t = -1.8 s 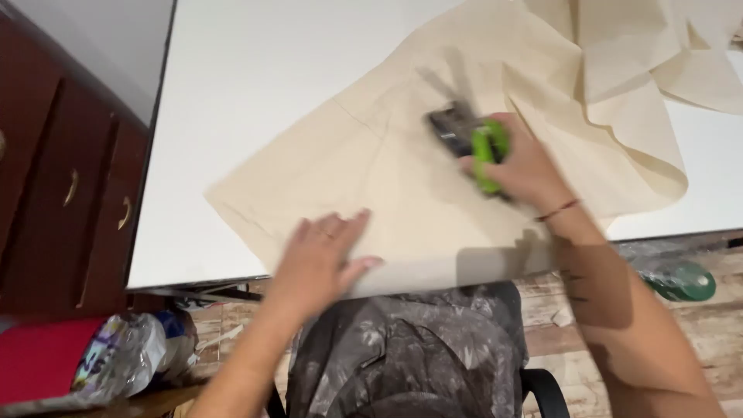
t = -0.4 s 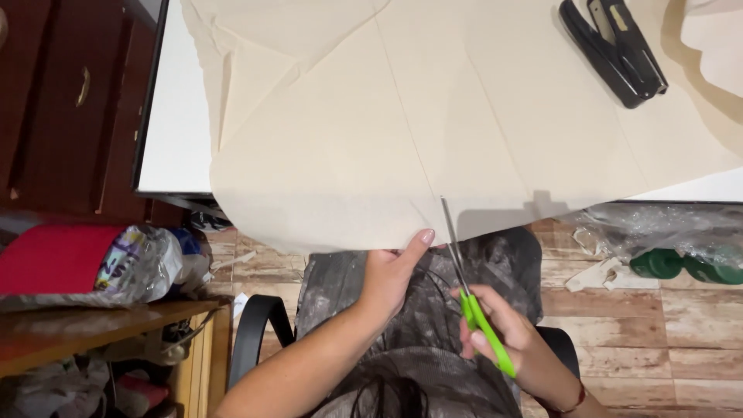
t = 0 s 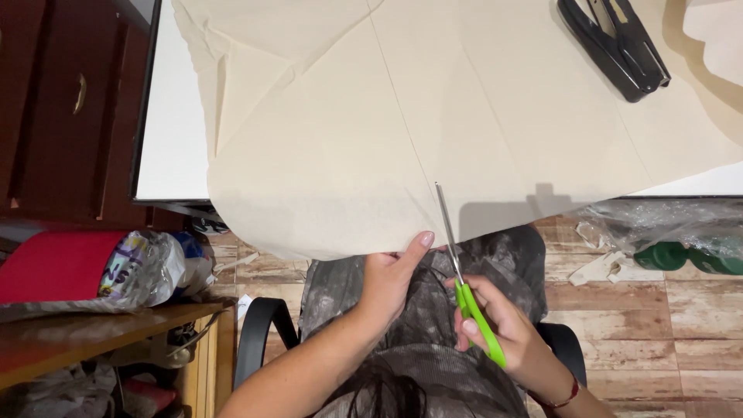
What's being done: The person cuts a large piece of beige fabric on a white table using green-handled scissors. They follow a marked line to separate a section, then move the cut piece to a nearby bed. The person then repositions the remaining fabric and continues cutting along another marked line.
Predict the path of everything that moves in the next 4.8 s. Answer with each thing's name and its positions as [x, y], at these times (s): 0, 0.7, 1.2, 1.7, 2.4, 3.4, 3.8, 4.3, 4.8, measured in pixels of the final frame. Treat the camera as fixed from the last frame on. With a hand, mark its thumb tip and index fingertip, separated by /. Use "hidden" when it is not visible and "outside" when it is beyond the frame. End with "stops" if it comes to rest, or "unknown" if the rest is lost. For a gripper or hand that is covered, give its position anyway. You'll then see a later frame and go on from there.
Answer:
green-handled scissors: [462, 287] [463, 288] [455, 258] [455, 262] [449, 227] [441, 200] [442, 198] [540, 306] [471, 207]
large beige fabric: [453, 116] [451, 117] [451, 114] [451, 114] [453, 108] [452, 108] [454, 109] [455, 103] [452, 89]
left hand: [428, 237]/[431, 233] [429, 238]/[439, 242] [429, 241]/[426, 229] [429, 245]/[423, 220] [429, 246]/[420, 218] [428, 252]/[419, 217] [429, 253]/[419, 217] [328, 275]/[414, 212] [359, 218]/[366, 200]
right hand: [462, 321]/[447, 285] [458, 323]/[452, 287] [452, 291]/[440, 267] [450, 291]/[437, 269] [441, 256]/[434, 260] [438, 229]/[431, 205] [434, 228]/[430, 217] [560, 323]/[514, 324] [489, 214]/[446, 229]

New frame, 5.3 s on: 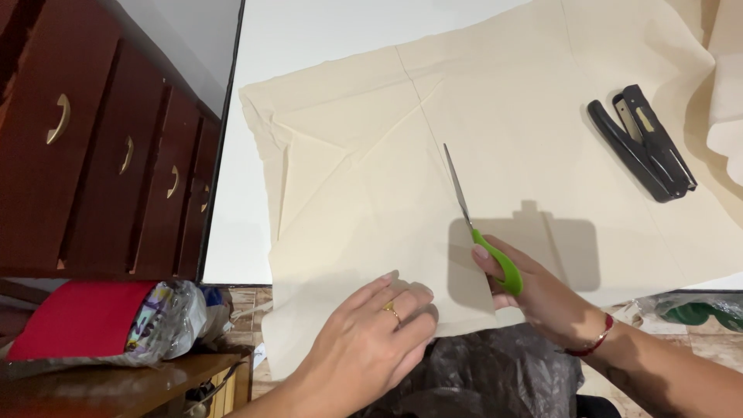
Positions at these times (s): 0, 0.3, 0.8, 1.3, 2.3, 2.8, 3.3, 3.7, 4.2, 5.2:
green-handled scissors: [474, 231] [473, 233] [468, 235] [463, 220] [454, 197] [452, 196] [440, 160] [441, 166] [435, 145] [434, 142]
large beige fabric: [493, 180] [482, 161] stops
left hand: [431, 326]/[425, 327] [442, 401]/[439, 346] [361, 225]/[336, 171] [365, 228]/[334, 172] [363, 228]/[331, 173] [362, 230]/[330, 175] [363, 234]/[329, 176] [360, 234]/[328, 177] [360, 235]/[328, 177] [398, 97]/[385, 75]
right hand: [473, 248]/[443, 236] [506, 297]/[469, 251] [461, 254]/[471, 278] [463, 231]/[452, 239] [452, 212]/[443, 225] [452, 212]/[443, 226] [439, 175]/[430, 192] [450, 181]/[439, 194] [433, 156]/[428, 172] [429, 151]/[427, 168]

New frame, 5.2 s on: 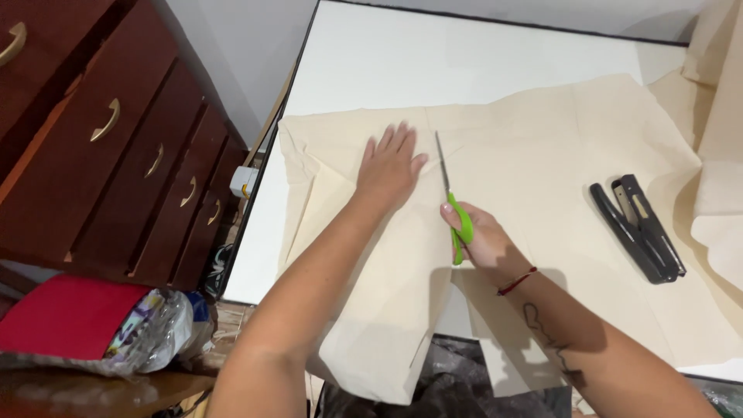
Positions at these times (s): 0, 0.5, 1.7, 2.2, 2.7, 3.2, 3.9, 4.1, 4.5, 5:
green-handled scissors: [452, 197] [446, 189] [437, 157] [432, 148] [430, 141] [424, 124] [562, 133] [616, 183] [614, 193] [669, 190]
black stapler: [637, 230] [637, 230] [637, 230] [637, 230] [637, 230] [637, 230] [616, 225] [608, 223] [601, 224] [649, 220]
large beige fabric: [528, 226] [528, 226] [528, 226] [528, 226] [528, 226] [528, 226] [528, 226] [528, 226] [650, 261] [687, 271]
small rectangular beige fabric piece: hidden hidden hidden hidden hidden [350, 239] [349, 234] [334, 202] [305, 203] [305, 203]
left hand: [426, 153]/[414, 133] [413, 157]/[401, 134] [412, 156]/[399, 132] [412, 155]/[397, 132] [412, 155]/[397, 133] [411, 155]/[396, 132] [400, 148]/[386, 118] [397, 122]/[397, 95] [431, 211]/[415, 203] [506, 202]/[486, 140]
right hand: [448, 205]/[442, 219] [441, 194]/[437, 217] [427, 156]/[426, 181] [424, 146]/[422, 170] [421, 142]/[421, 165] [412, 120]/[415, 147] [539, 166]/[557, 135] [590, 213]/[623, 181] [588, 232]/[623, 191] [641, 223]/[682, 189]

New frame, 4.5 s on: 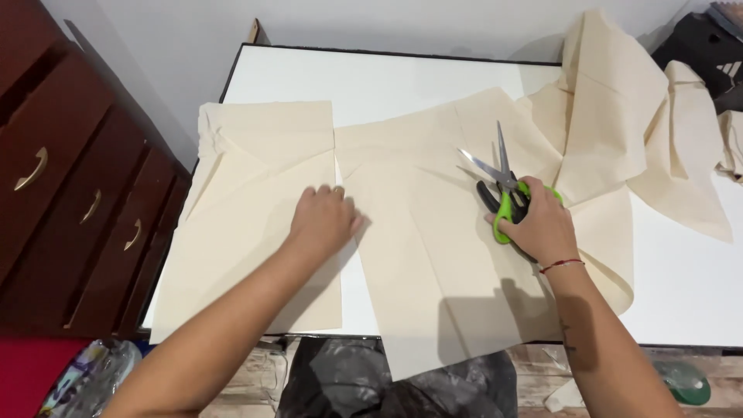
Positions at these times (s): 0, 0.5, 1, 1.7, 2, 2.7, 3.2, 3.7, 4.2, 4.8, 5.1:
green-handled scissors: [512, 186] [554, 179] [592, 190] [482, 167] [485, 161] [536, 390] [495, 374] [485, 380] [464, 350] stops
black stapler: [507, 215] [547, 207] [581, 224] [483, 191] [479, 190] [491, 193] stops
large beige fabric: [482, 221] [495, 216] [474, 178] [438, 191] [422, 196] [429, 203] [426, 206] stops
left hand: [358, 217]/[346, 213] [417, 200]/[396, 149] [320, 158]/[300, 81] [297, 232]/[279, 167] [308, 218]/[275, 159] [424, 322]/[432, 274] [430, 321]/[433, 282] [416, 304]/[426, 306] [427, 305]/[425, 313] stops
right hand: [495, 222]/[520, 184] [538, 209]/[566, 178] [568, 217]/[605, 197] [476, 198]/[497, 165] [474, 192]/[496, 153] [569, 400]/[540, 381] [507, 393]/[475, 379] [494, 403]/[465, 382] [464, 374]/[449, 356] [462, 371]/[446, 353] [461, 375]/[446, 359]

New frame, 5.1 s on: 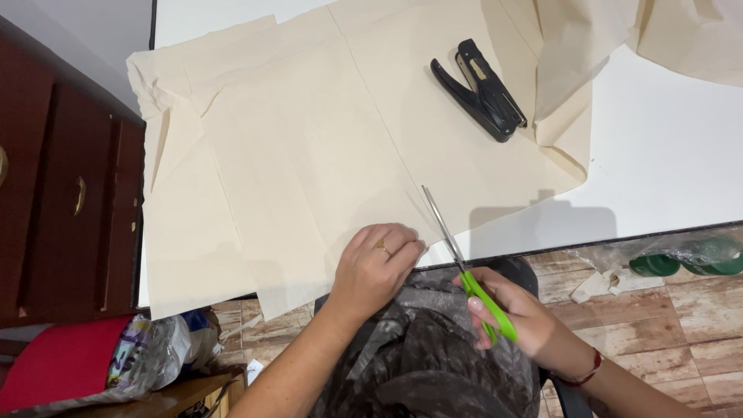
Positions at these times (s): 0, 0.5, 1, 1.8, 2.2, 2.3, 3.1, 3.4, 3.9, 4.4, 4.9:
green-handled scissors: [467, 275] [470, 280] [468, 280] [455, 249] [452, 243] [451, 235] [445, 225] [440, 216] [431, 194] [424, 181] [420, 174]
right hand: [468, 301]/[453, 287] [470, 309]/[457, 287] [464, 312]/[455, 285] [451, 274]/[443, 260] [446, 270]/[440, 258] [446, 262]/[441, 258] [438, 254]/[429, 249] [433, 241]/[426, 229] [424, 213]/[451, 239] [413, 196]/[411, 209] [410, 190]/[419, 208]

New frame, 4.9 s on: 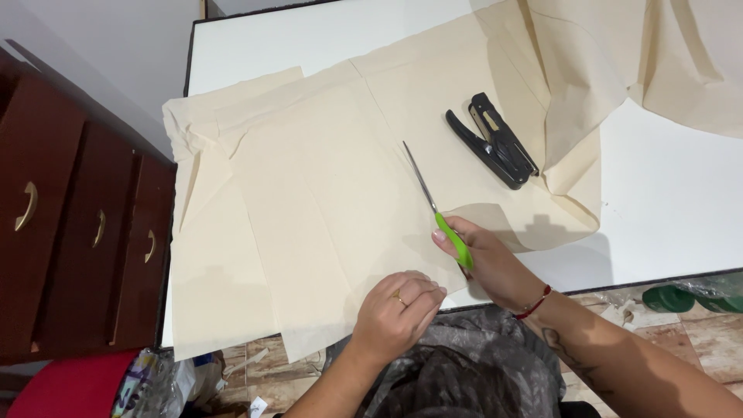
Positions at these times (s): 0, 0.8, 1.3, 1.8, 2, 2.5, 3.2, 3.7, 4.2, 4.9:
green-handled scissors: [440, 217] [428, 188] [426, 187] [423, 183] [418, 175] [417, 166] [408, 145] [407, 149] [399, 131] [394, 129]
left hand: [444, 291]/[436, 297] [446, 290]/[439, 294] [445, 290]/[439, 295] [348, 167]/[326, 141] [340, 175]/[318, 147] [341, 177]/[320, 146] [341, 181]/[320, 146] stops
right hand: [431, 232]/[439, 250] [421, 197]/[420, 210] [419, 200]/[414, 204] [426, 194]/[421, 199] [413, 184]/[412, 195] [418, 173]/[414, 182] [405, 152]/[404, 166] [404, 157]/[403, 165] [396, 138]/[396, 150] [389, 140]/[389, 149]

